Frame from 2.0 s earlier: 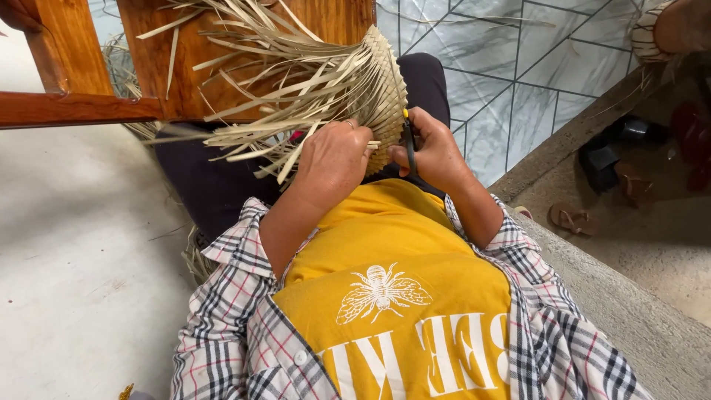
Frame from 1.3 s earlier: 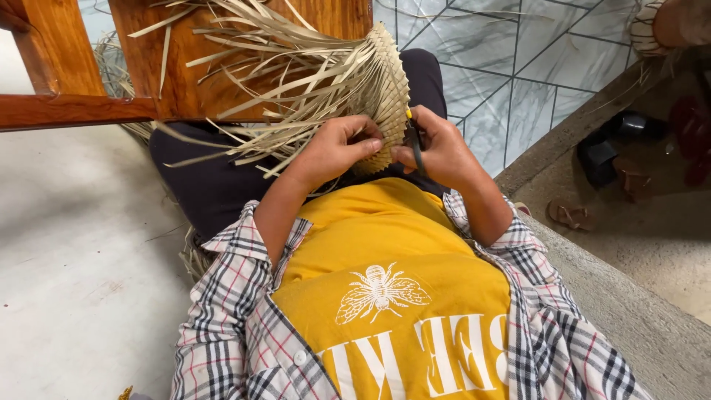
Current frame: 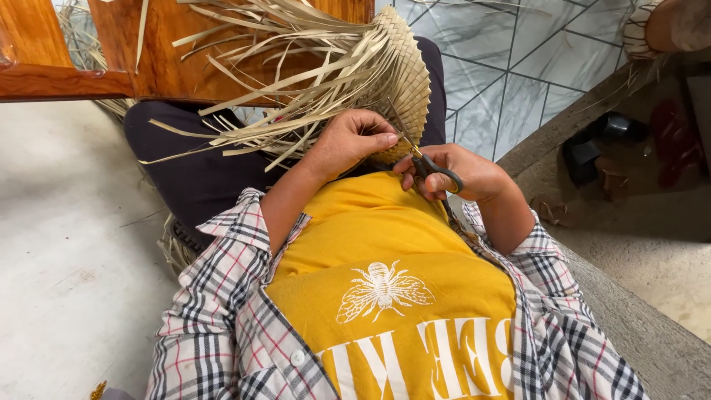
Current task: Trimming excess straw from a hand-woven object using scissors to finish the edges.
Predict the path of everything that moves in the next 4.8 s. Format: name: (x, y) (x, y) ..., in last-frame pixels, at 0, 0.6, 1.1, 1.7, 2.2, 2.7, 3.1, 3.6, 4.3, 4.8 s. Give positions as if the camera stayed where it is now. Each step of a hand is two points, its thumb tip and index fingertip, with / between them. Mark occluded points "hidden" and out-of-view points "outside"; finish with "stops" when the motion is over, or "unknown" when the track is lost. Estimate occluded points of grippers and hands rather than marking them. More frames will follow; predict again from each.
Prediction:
black and yellow scissors: (418, 153) (415, 152) (440, 163) (441, 90) (431, 91) (434, 87) (432, 86) (427, 91) (443, 171) (426, 162)
left hand: (396, 141)/(394, 138) (392, 142)/(392, 139) (392, 142)/(393, 140) (378, 110)/(378, 114) (380, 129)/(378, 121) (372, 119)/(379, 116) (371, 128)/(377, 120) (379, 137)/(374, 127) (382, 115)/(385, 123) (391, 138)/(389, 134)
right hand: (428, 184)/(402, 170) (420, 184)/(401, 168) (441, 206)/(432, 183) (400, 122)/(414, 100) (392, 125)/(404, 102) (395, 125)/(408, 103) (395, 123)/(406, 101) (392, 129)/(403, 104) (443, 217)/(430, 187) (431, 198)/(415, 182)

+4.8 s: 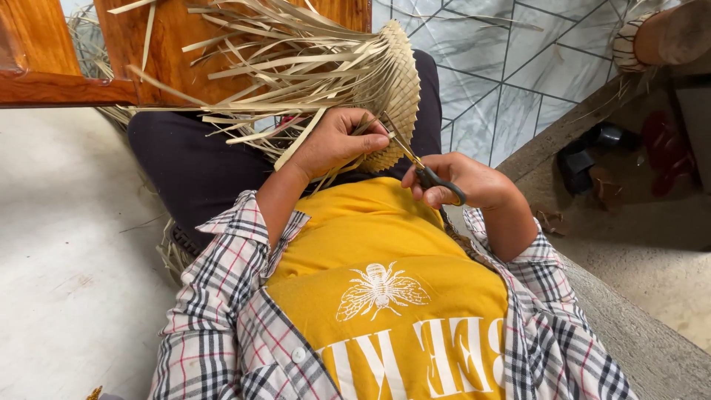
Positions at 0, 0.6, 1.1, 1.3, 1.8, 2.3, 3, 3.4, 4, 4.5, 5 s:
black and yellow scissors: (420, 166) (410, 162) (408, 159) (407, 157) (442, 111) (421, 97) (417, 95) (411, 102) (441, 147) (426, 174) (411, 162)
left hand: (386, 142)/(384, 138) (385, 146)/(385, 143) (382, 145)/(381, 142) (382, 147)/(382, 144) (374, 128)/(376, 135) (370, 136)/(369, 125) (365, 124)/(365, 124) (369, 132)/(367, 130) (380, 133)/(379, 133) (385, 139)/(384, 139) (389, 148)/(388, 147)
right hand: (425, 201)/(410, 185) (414, 190)/(401, 178) (409, 190)/(403, 179) (407, 192)/(405, 180) (411, 145)/(424, 121) (384, 125)/(397, 109) (378, 128)/(391, 113) (379, 134)/(391, 122) (420, 194)/(422, 162) (428, 209)/(415, 193) (415, 194)/(401, 181)

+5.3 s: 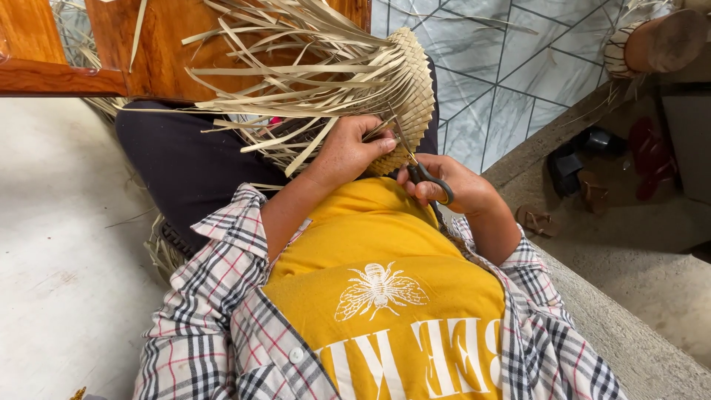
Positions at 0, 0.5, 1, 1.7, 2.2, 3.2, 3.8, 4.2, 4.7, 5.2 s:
woven straw piece with loose strands: (401, 96) (405, 95) (410, 93) (404, 90) (384, 83) (397, 90) stops
black and yellow scissors: (413, 161) (434, 180) (446, 110) (437, 103) (411, 112) (439, 182) (428, 165) (423, 159) (419, 157) (454, 173)
left hand: (392, 145)/(390, 145) (389, 139)/(389, 137) (379, 113)/(378, 116) (386, 128)/(396, 119) (388, 137)/(369, 136) (392, 125)/(392, 132) (396, 144)/(393, 143) (393, 146)/(391, 144) (393, 146)/(389, 144) (389, 128)/(391, 133)
right hand: (417, 191)/(403, 181) (431, 220)/(430, 198) (408, 135)/(427, 121) (403, 128)/(415, 109) (387, 135)/(399, 120) (434, 222)/(431, 203) (432, 203)/(424, 186) (435, 191)/(419, 181) (424, 191)/(416, 178) (451, 215)/(452, 195)

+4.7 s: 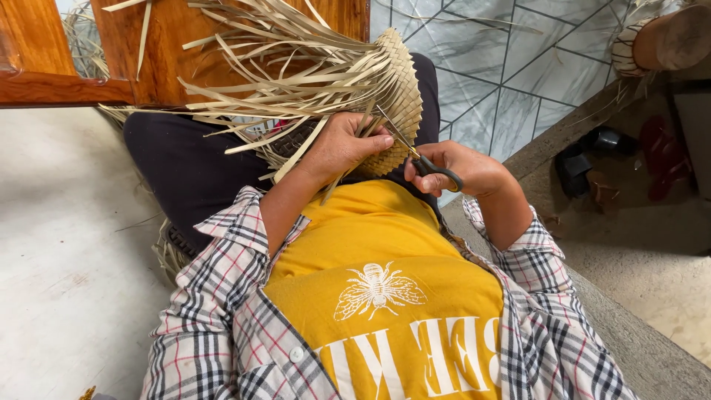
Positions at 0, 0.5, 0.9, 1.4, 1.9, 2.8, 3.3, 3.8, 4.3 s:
woven straw piece with loose strands: (390, 94) (394, 93) (398, 89) (388, 92) (376, 92) (379, 90) (369, 94) (385, 92) (387, 96)
black and yellow scissors: (416, 156) (451, 171) (433, 97) (425, 96) (412, 99) (414, 98) (400, 111) (438, 166) (425, 165)
left hand: (390, 145)/(385, 144) (384, 128)/(386, 132) (378, 121)/(381, 128) (379, 137)/(377, 119) (368, 122)/(366, 115) (363, 131)/(361, 121) (377, 128)/(360, 145) (385, 131)/(387, 132) (384, 138)/(386, 140)
right hand: (421, 189)/(414, 177) (448, 213)/(450, 193) (397, 126)/(415, 106) (389, 127)/(404, 110) (378, 128)/(393, 113) (380, 125)/(394, 109) (376, 142)/(390, 128) (432, 210)/(428, 185) (431, 198)/(419, 183)

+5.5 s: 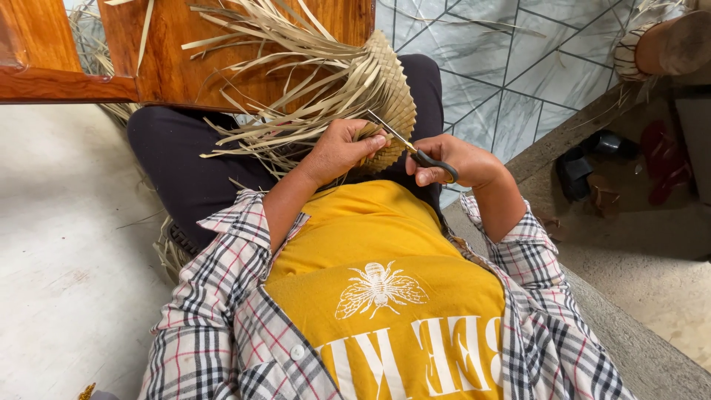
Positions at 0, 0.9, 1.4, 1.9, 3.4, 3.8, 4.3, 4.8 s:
woven straw piece with loose strands: (386, 96) (404, 114) (403, 117) (420, 107) (404, 98) (399, 95) (400, 91) (388, 90)
black and yellow scissors: (413, 150) (459, 117) (453, 132) (472, 113) (434, 125) (427, 120) (429, 112) (418, 119)
bunch of cut straw strips: (328, 122) outside outside outside hidden hidden hidden hidden
left hand: (383, 139)/(382, 145) outside outside unknown
right hand: (416, 184)/(412, 171) (431, 146)/(443, 128) (432, 170)/(431, 142) (443, 149)/(452, 127) (406, 149)/(415, 132) (399, 146)/(406, 125) (400, 142)/(407, 120) (390, 144)/(404, 129)

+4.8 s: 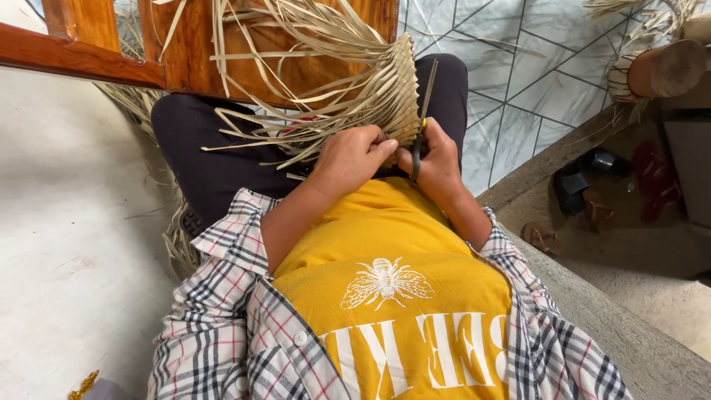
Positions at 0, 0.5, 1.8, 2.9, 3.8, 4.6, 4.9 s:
black and yellow scissors: (421, 126) (425, 126) (438, 122) (430, 123) (418, 120) (444, 119) (438, 169)
left hand: (389, 147)/(379, 152) (402, 148)/(397, 151) (384, 149)/(386, 138) (365, 124)/(367, 123) (387, 139)/(382, 137) (393, 132)/(392, 134) (388, 123)/(386, 127)
right hand: (393, 149)/(407, 136) (396, 148)/(408, 137) (410, 145)/(420, 128) (404, 148)/(415, 128) (394, 145)/(404, 130) (413, 153)/(429, 121) (435, 209)/(422, 182)

